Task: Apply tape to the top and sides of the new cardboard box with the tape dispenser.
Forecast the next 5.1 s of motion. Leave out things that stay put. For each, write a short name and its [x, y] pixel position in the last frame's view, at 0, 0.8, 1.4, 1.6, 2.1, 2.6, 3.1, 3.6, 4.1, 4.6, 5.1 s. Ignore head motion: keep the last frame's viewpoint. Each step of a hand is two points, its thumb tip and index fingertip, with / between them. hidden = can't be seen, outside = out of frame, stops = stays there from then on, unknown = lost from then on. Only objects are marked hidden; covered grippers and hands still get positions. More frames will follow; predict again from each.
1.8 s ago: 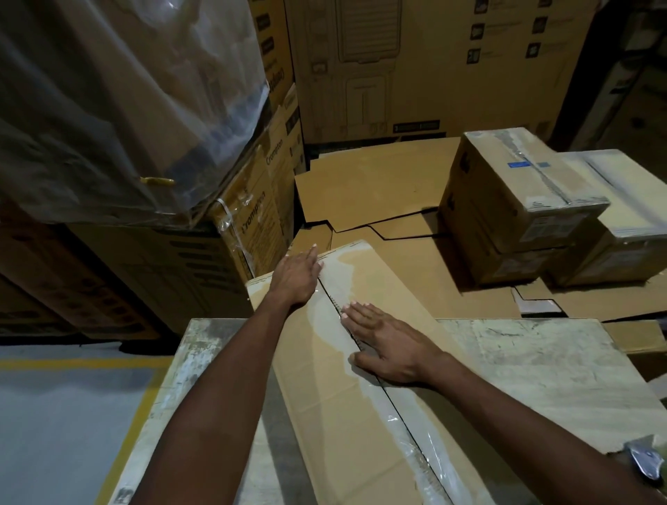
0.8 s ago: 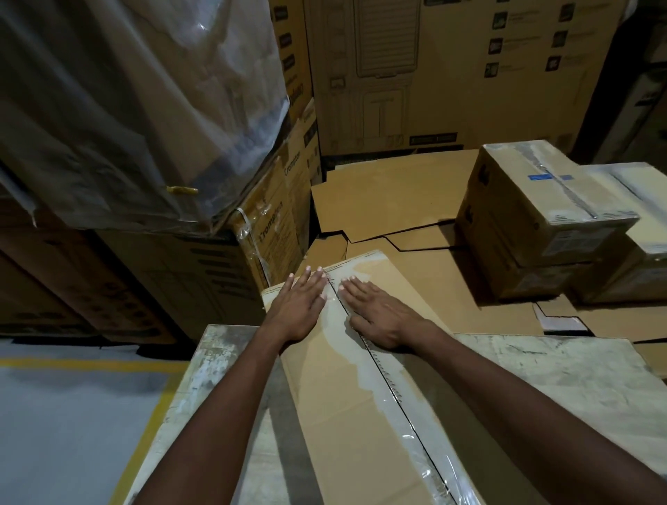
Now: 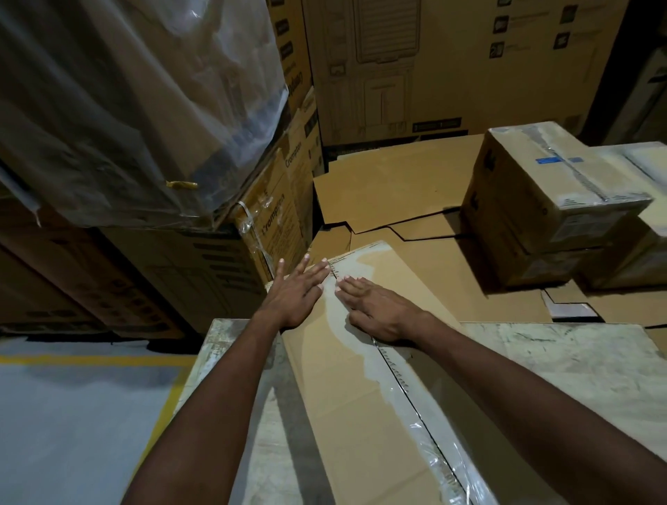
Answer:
long taped cardboard box: [386, 380] [413, 421] [461, 487] outside outside outside [496, 489] [514, 474] [519, 473] [468, 473] [472, 466]
handheld tape dispenser with clear tape roll: outside outside outside outside outside outside [661, 477] outside [650, 440] [582, 386] [542, 373]
left hand: [318, 282]/[328, 263] [324, 286]/[326, 263] [363, 378]/[352, 348] [404, 427]/[383, 389] outside/[507, 458] outside/[499, 445] [607, 493]/[504, 439] outside/[523, 459] outside/[527, 501] outside outside/[458, 450]
right hand: [350, 309]/[339, 286] [421, 436]/[396, 379] outside/[443, 460] outside outside outside outside outside outside outside outside

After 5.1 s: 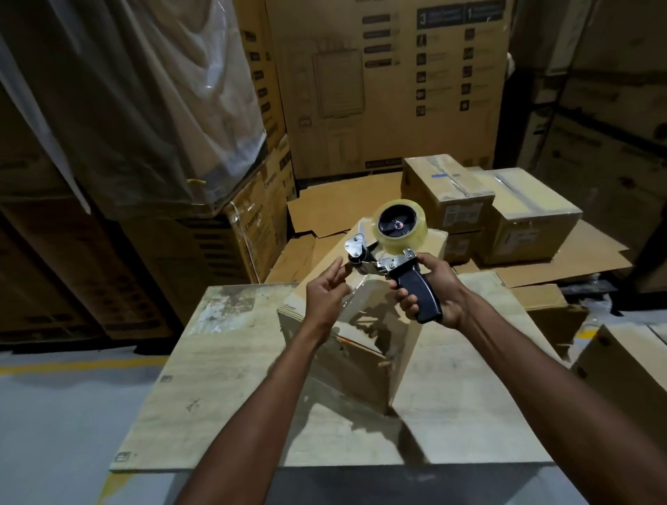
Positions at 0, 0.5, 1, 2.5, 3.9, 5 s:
handheld tape dispenser with clear tape roll: [394, 255] [379, 238] [375, 241] [337, 284] [328, 305] [360, 322]
left hand: [345, 292]/[338, 263] [329, 259]/[341, 275] [342, 286]/[342, 282] [276, 302]/[276, 300] [265, 317]/[276, 304] [268, 334]/[287, 300]
right hand: [406, 257]/[392, 287] [394, 236]/[385, 275] [393, 238]/[388, 282] [348, 279]/[352, 319] [333, 299]/[338, 337] [378, 316]/[389, 358]

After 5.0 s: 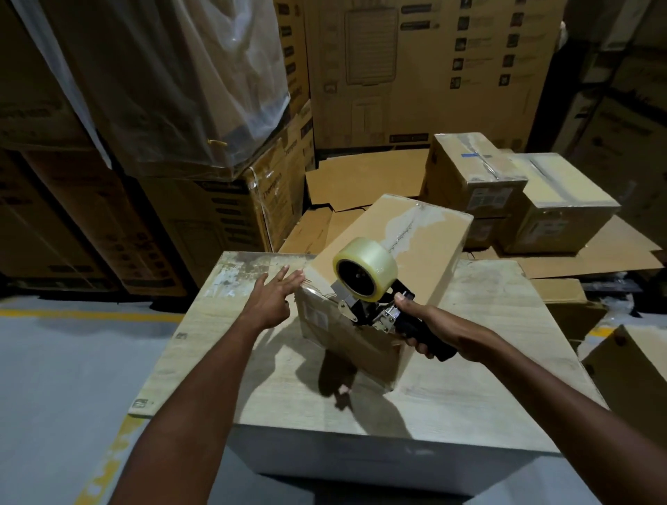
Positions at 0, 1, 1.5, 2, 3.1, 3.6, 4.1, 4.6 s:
long taped cardboard box: [386, 286] [392, 281] [394, 280] [399, 281] [395, 273] stops
handheld tape dispenser with clear tape roll: [375, 299] [416, 321] [434, 328] [476, 358] [505, 361] stops
left hand: [282, 303]/[302, 271] [344, 291]/[317, 279] [367, 310]/[317, 280] [384, 322]/[324, 284] [395, 309]/[327, 295] [393, 309]/[324, 294] [391, 310]/[327, 292] [403, 302]/[392, 278]
right hand: [396, 295]/[403, 337] [451, 319]/[447, 362] [471, 331]/[465, 375] [523, 372]/[501, 414] [525, 365]/[503, 391] [523, 367]/[497, 375] [529, 379]/[512, 382] [448, 340]/[452, 320]

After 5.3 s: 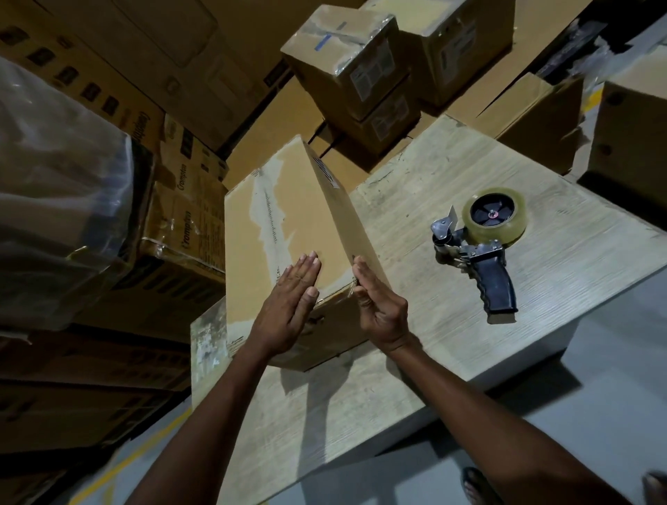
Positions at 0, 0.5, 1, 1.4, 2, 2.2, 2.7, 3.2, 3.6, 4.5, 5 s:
long taped cardboard box: [297, 255] [298, 257] [295, 261] [294, 261] [283, 261] [283, 260] [275, 262] [269, 270] [272, 271] [267, 281] [271, 282]
left hand: [312, 288]/[316, 258] [314, 288]/[316, 257] [316, 288]/[316, 257] [315, 289]/[316, 258] [299, 309]/[297, 279] [308, 314]/[298, 281] [306, 317]/[299, 282] [274, 329]/[270, 302] [280, 333]/[278, 306] [247, 350]/[244, 322] [248, 353]/[237, 326]
right hand: [358, 285]/[359, 265] [362, 293]/[362, 265] [345, 291]/[360, 266] [357, 297]/[361, 265] [346, 290]/[334, 269] [351, 292]/[337, 269] [332, 303]/[335, 283] [320, 305]/[313, 290] [322, 310]/[312, 297] [277, 336]/[275, 325] [320, 318]/[303, 312]

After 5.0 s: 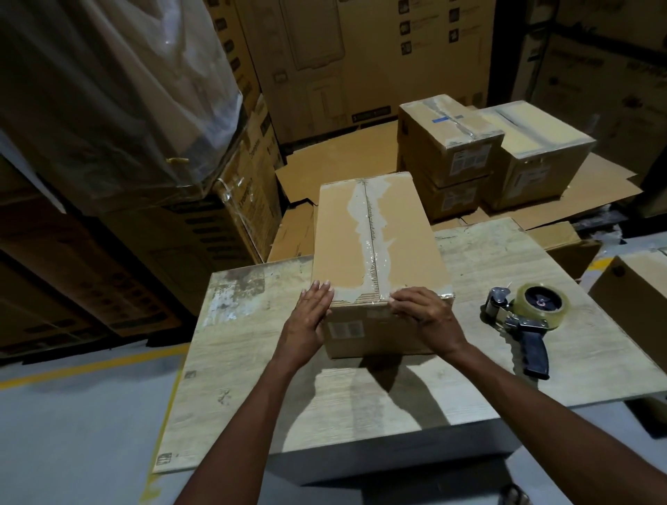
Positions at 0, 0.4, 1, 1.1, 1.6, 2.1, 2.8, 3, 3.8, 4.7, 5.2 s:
long taped cardboard box: [377, 266] [377, 264] [375, 267] [375, 267] [375, 269] [376, 270] [376, 267] [377, 268] [378, 264] [378, 265] [350, 270]
left hand: [321, 314]/[330, 286] [357, 309]/[356, 292] [315, 312]/[301, 297] [314, 311]/[305, 298] [307, 319]/[311, 319] [314, 322]/[316, 322] [302, 325]/[312, 298] [313, 322]/[317, 296] [313, 320]/[321, 298] [324, 312]/[325, 295] [348, 318]/[338, 292]
right hand: [401, 312]/[394, 301] [386, 306]/[384, 296] [382, 305]/[383, 300] [382, 306]/[383, 300] [384, 307]/[384, 301] [384, 308]/[383, 300] [383, 307]/[383, 302] [375, 309]/[374, 298] [373, 311]/[366, 299] [440, 275]/[434, 259] [404, 294]/[397, 286]

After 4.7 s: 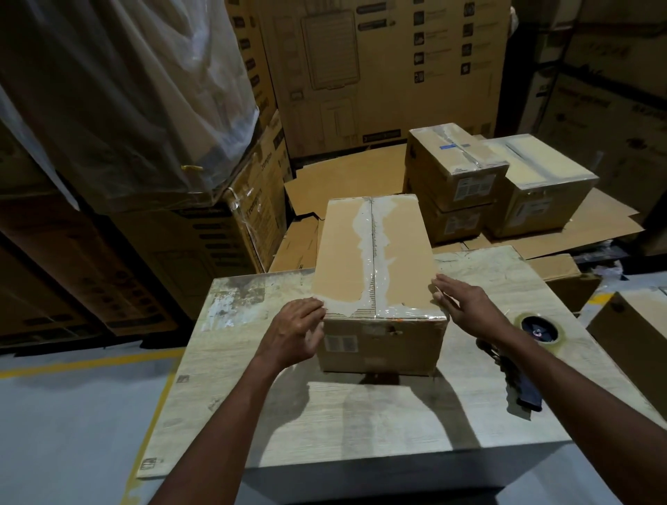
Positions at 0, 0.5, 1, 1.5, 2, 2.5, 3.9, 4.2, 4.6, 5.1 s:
long taped cardboard box: [377, 283] [349, 286] [348, 286] [344, 290] [341, 292] [343, 285] [325, 285] [333, 283] [345, 286] [356, 285]
left hand: [321, 325]/[323, 309] [344, 334]/[336, 307] [391, 336]/[354, 295] [324, 355]/[316, 303] [326, 326]/[303, 289] [348, 320]/[321, 291] [427, 312]/[377, 280] [407, 324]/[366, 283] [341, 350]/[335, 296] [316, 327]/[321, 298]
right hand: [437, 297]/[432, 282] [401, 314]/[394, 305] [410, 293]/[389, 259] [396, 310]/[371, 290] [392, 302]/[383, 263] [422, 282]/[413, 237] [439, 294]/[423, 262] [438, 285]/[428, 241] [421, 308]/[403, 264] [406, 326]/[410, 291]

